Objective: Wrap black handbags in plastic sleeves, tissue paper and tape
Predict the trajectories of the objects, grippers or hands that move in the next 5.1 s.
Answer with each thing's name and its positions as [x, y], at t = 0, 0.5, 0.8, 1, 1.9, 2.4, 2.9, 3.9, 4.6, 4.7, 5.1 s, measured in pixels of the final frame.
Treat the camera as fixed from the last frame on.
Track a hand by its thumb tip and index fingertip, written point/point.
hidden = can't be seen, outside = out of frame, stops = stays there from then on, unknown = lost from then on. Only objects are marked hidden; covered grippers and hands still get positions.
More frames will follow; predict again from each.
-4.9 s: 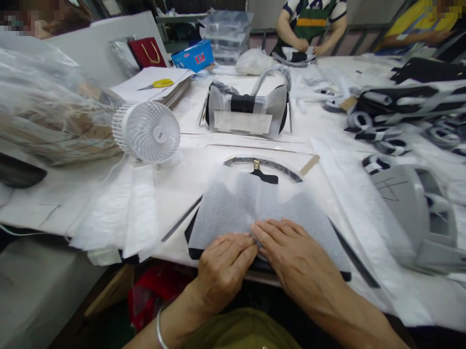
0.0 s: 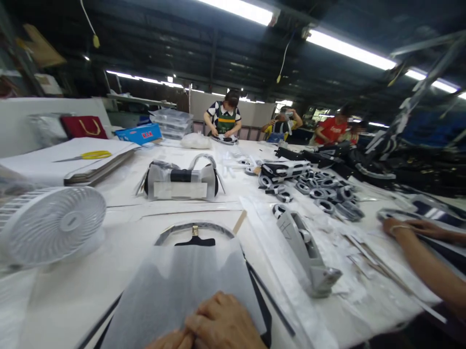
white tissue paper sheet: [188, 289] [189, 289] [189, 293] [182, 309] [196, 293] [192, 306] [196, 306] [189, 319] [194, 321] stops
right hand: [187, 347]/[189, 327] outside/[193, 327] [194, 345]/[192, 339] [203, 340]/[189, 326] outside/[185, 340] [186, 291]/[182, 286] [195, 298]/[186, 284] [189, 277]/[194, 276] [195, 286]/[200, 266] [195, 287]/[202, 274] [199, 272]/[211, 277]

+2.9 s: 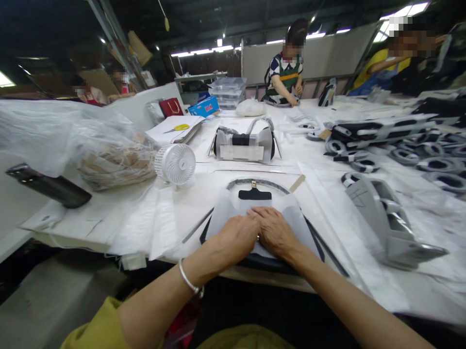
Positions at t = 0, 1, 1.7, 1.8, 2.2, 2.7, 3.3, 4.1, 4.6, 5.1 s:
black handbag: [259, 233] [259, 233] [259, 233] [259, 233] [259, 233] [259, 233] [252, 235] [244, 238] [248, 240] [243, 243]
white tissue paper sheet: [258, 223] [249, 228] [253, 230] [254, 230] [253, 231] [251, 232] [253, 230] [248, 232] [251, 236] [246, 239]
left hand: [253, 230]/[258, 232] [247, 213]/[248, 213] [252, 213]/[246, 211] [252, 212]/[247, 212] [253, 207]/[245, 212] [253, 211]/[256, 203] [261, 220]/[260, 214] [259, 219]/[252, 209] [238, 210]/[243, 211] [230, 210]/[234, 206]
right hand: [255, 223]/[247, 214] [251, 208]/[254, 210] [255, 216]/[257, 206] [255, 217]/[259, 211] [257, 209]/[266, 216] [261, 208]/[267, 211] [256, 190]/[260, 191] [257, 200]/[256, 200] [259, 218]/[254, 219] [254, 235]/[250, 236]

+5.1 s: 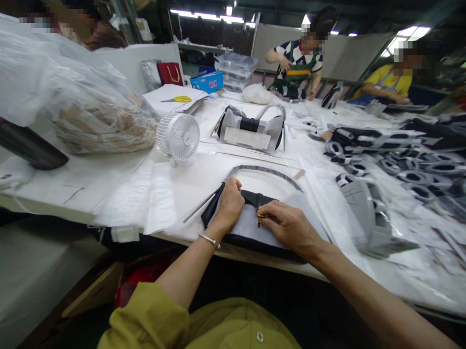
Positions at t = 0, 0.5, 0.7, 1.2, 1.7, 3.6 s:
black handbag: [258, 223] [258, 223] [260, 223] [261, 220] [260, 219] [246, 212]
left hand: [233, 193]/[240, 189] [235, 190]/[239, 186] [235, 190]/[240, 187] [253, 236]/[263, 235] [255, 239]/[263, 233] [240, 228]/[253, 227]
right hand: [262, 218]/[258, 218] [262, 230]/[257, 229] [260, 225]/[256, 225] [263, 229]/[258, 220] [260, 225]/[255, 226] [260, 223]/[258, 227]

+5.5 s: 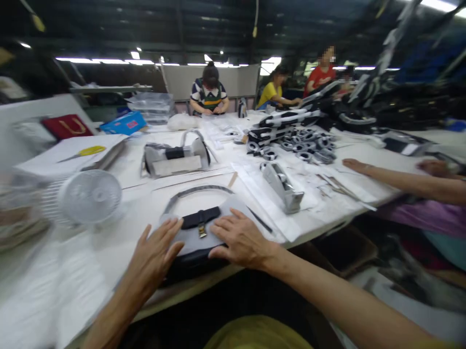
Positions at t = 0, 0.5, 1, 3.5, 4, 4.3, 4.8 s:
black handbag: [200, 238] [199, 214] [197, 216] [202, 217] stops
right hand: [210, 254]/[211, 229] [214, 216]/[214, 217] [213, 220]/[210, 216] unknown

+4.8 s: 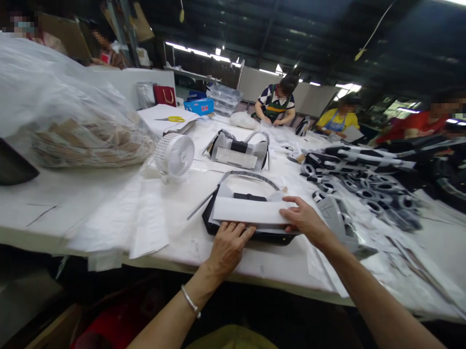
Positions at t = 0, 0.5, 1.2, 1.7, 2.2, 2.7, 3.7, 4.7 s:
left hand: [244, 235]/[256, 225] [245, 232]/[253, 223] [248, 219]/[251, 207] [245, 222]/[247, 208] [243, 228]/[248, 216] [237, 226]/[245, 222] [242, 232]/[247, 217] [245, 219]/[250, 214]
right hand: [278, 209]/[279, 200] [288, 213]/[281, 206] [282, 220]/[277, 215] [260, 222]/[251, 213] [258, 227]/[248, 219] [259, 226]/[246, 219] [249, 241]/[248, 215] [256, 222]/[254, 217]

